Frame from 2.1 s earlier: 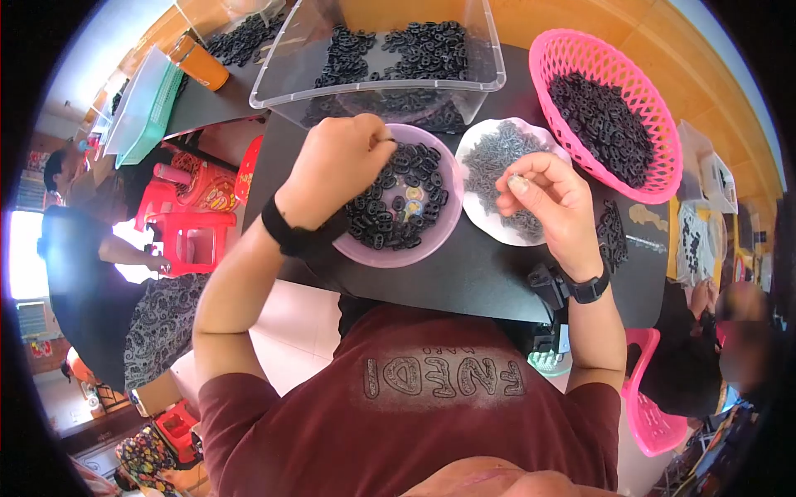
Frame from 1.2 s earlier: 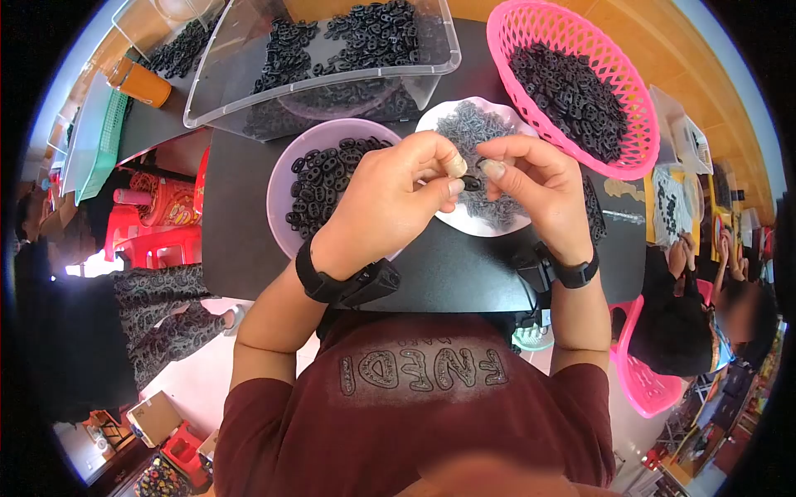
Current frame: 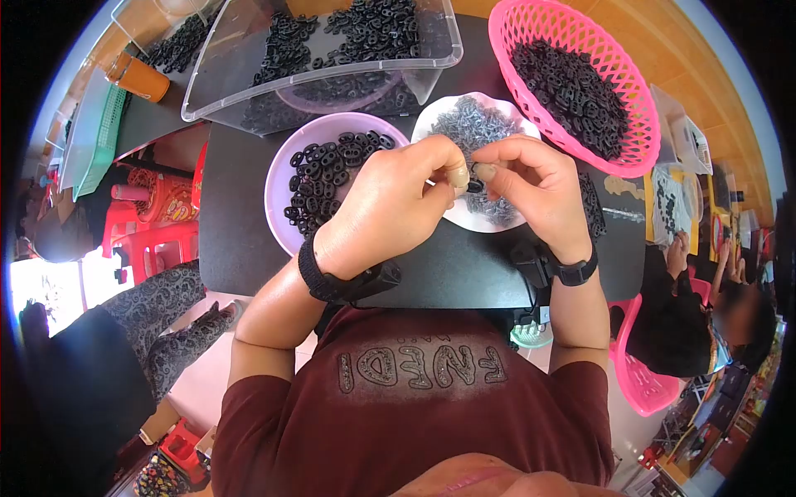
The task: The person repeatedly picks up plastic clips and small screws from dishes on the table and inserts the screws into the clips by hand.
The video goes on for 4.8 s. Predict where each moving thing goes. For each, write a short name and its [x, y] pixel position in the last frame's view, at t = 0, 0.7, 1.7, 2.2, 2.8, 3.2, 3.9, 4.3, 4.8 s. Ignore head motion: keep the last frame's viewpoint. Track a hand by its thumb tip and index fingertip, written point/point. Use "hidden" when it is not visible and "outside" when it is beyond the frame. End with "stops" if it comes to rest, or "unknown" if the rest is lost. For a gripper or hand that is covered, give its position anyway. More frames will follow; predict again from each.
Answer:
black plastic clip: [474, 170] [467, 174] [461, 167] [475, 164] [478, 164] [495, 147] [535, 124] [525, 125] hidden
black plastic clip: [474, 185] [470, 183] [474, 174] [476, 169] [479, 168] [495, 148] [536, 125] [525, 126] hidden
left hand: [448, 187]/[449, 180] [449, 182]/[446, 183] [453, 167]/[425, 167] [461, 162]/[438, 163] [457, 161]/[433, 165] [457, 152]/[446, 145] [326, 148]/[321, 133] [336, 156]/[329, 146] [351, 159]/[355, 142]
right hand: [486, 173]/[478, 159] [480, 179]/[472, 166] [468, 192]/[468, 163] [475, 182]/[478, 152] [477, 178]/[476, 152] [493, 162]/[500, 135] [523, 137]/[537, 109] [514, 137]/[526, 109] [570, 120]/[585, 102]

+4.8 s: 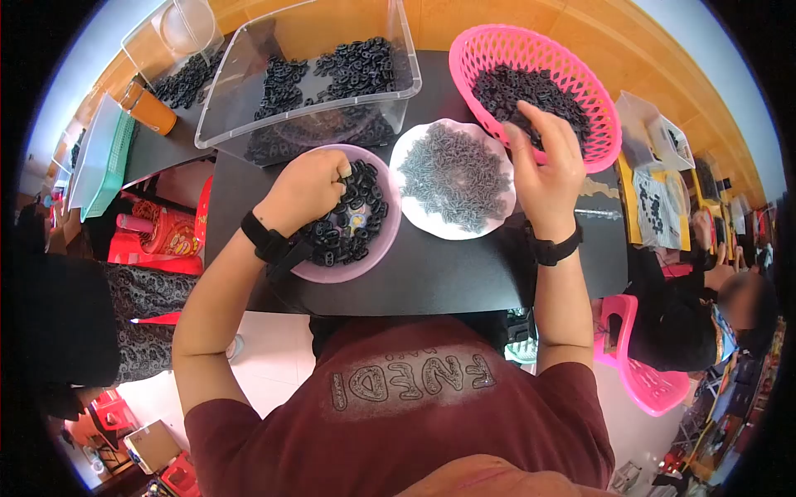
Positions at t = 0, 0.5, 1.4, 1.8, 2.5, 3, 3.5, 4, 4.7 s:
black plastic clip: hidden hidden hidden hidden [339, 201] [363, 194] [393, 187] [430, 178] [440, 176]
left hand: [339, 185]/[341, 169] [337, 176]/[336, 161] [319, 174]/[324, 156] [321, 206]/[321, 185] [341, 212]/[341, 195] [323, 206]/[331, 200] [358, 182]/[354, 176] [421, 184]/[427, 167] [431, 177]/[430, 157]
right hand: [516, 126]/[525, 106] [527, 125]/[527, 103] [453, 178]/[452, 171] [450, 183]/[452, 175] [450, 180]/[452, 171] [449, 182]/[451, 174] [447, 179]/[444, 170] [452, 168]/[443, 161] [454, 170]/[442, 164]

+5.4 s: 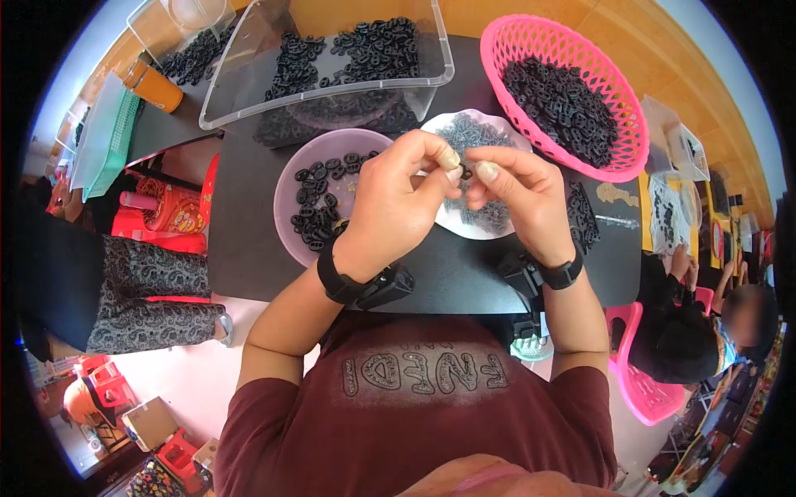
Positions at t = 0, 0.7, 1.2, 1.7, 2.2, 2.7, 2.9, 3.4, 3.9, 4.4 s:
black plastic clip: [466, 171] [498, 157] [485, 153] [485, 151] [475, 159] [481, 164] [479, 166] [472, 173] [467, 173] [463, 175]
black plastic clip: hidden hidden hidden hidden hidden [462, 174] [464, 177] [470, 190] [465, 182] [463, 178]
left hand: [453, 171]/[451, 165] [366, 136]/[376, 123] [370, 176]/[370, 171] [379, 184]/[379, 176] [390, 174]/[392, 166] [453, 183]/[455, 158] [457, 180]/[457, 158] [457, 190]/[461, 166] [455, 184]/[454, 168] [447, 181]/[445, 169]
right hand: [486, 168]/[470, 161] [511, 156]/[486, 135] [499, 155]/[488, 144] [495, 156]/[482, 138] [485, 161]/[475, 148] [492, 164]/[483, 154] [490, 166]/[481, 156] [484, 174]/[475, 164] [473, 184]/[467, 158] [467, 191]/[462, 159]

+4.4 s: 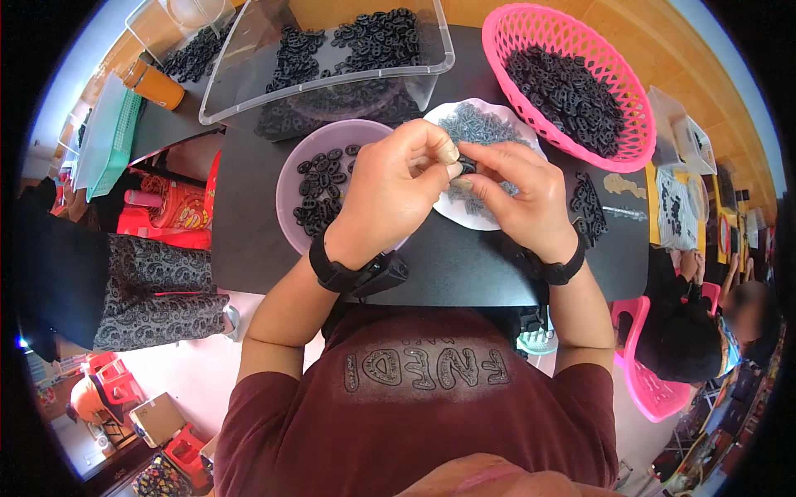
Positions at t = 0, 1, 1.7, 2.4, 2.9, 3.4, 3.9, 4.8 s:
black plastic clip: [466, 164] [467, 165] [466, 170] [595, 106] hidden hidden hidden hidden
black plastic clip: [466, 168] [466, 167] [466, 172] [595, 107] hidden hidden hidden hidden
small metal screw: hidden hidden hidden hidden hidden [473, 163] [483, 161] [491, 156]
left hand: [450, 170]/[447, 159] [448, 167]/[442, 163] [452, 168]/[442, 163] [347, 144]/[353, 137] [367, 170]/[369, 167] [386, 151]/[397, 140] [470, 157]/[475, 142] [472, 151]/[482, 137]
right hand: [471, 181]/[464, 148] [471, 181]/[466, 147] [468, 182]/[465, 158] [591, 117]/[595, 99] [472, 174]/[469, 165] [485, 165]/[485, 156] [494, 165]/[492, 155] [493, 164]/[502, 153]

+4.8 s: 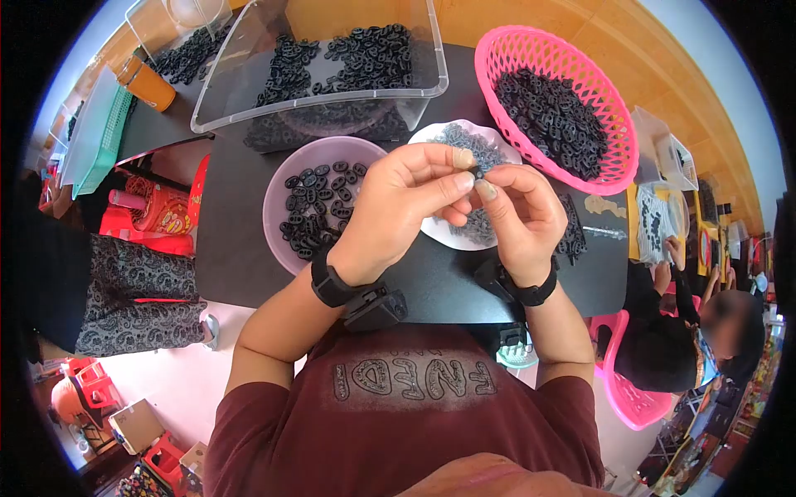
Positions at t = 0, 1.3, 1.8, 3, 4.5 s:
left hand: [460, 176]/[470, 162] [477, 184]/[482, 163] [475, 183]/[480, 170] [337, 153]/[346, 145] [454, 206]/[456, 172]
right hand: [480, 188]/[488, 178] [493, 193]/[503, 183] [488, 188]/[497, 178] [472, 187]/[463, 168] [480, 186]/[473, 175]

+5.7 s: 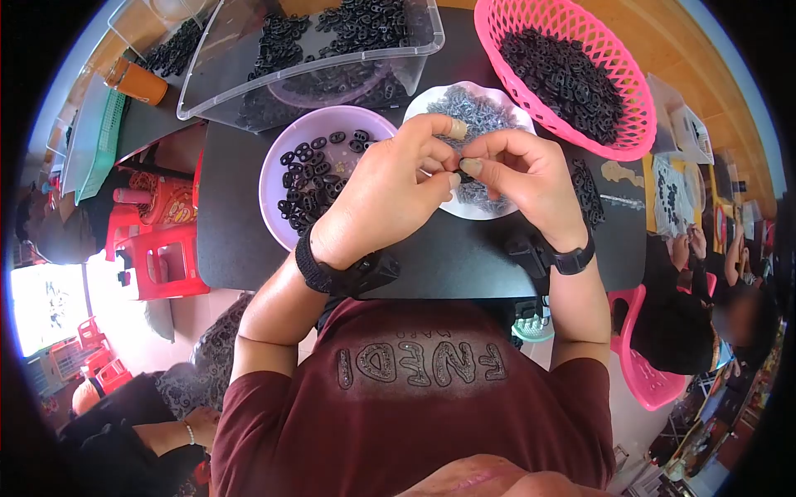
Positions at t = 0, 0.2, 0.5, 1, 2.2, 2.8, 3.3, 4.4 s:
black plastic clip: [463, 175] [462, 178] [461, 172] [459, 165] [459, 158] [458, 166] hidden hidden
left hand: [448, 180]/[454, 133] [447, 178]/[452, 132] [445, 172]/[445, 127] [444, 162]/[443, 124] [441, 153]/[434, 125] [444, 156]/[439, 131] [305, 158]/[307, 128] [337, 157]/[337, 153]
right hand: [469, 167]/[466, 155] [467, 170]/[462, 158] [470, 165]/[459, 152] [470, 157]/[460, 142] [460, 176]/[457, 137] [457, 172]/[457, 151] [588, 102]/[599, 74] [483, 151]/[482, 147]

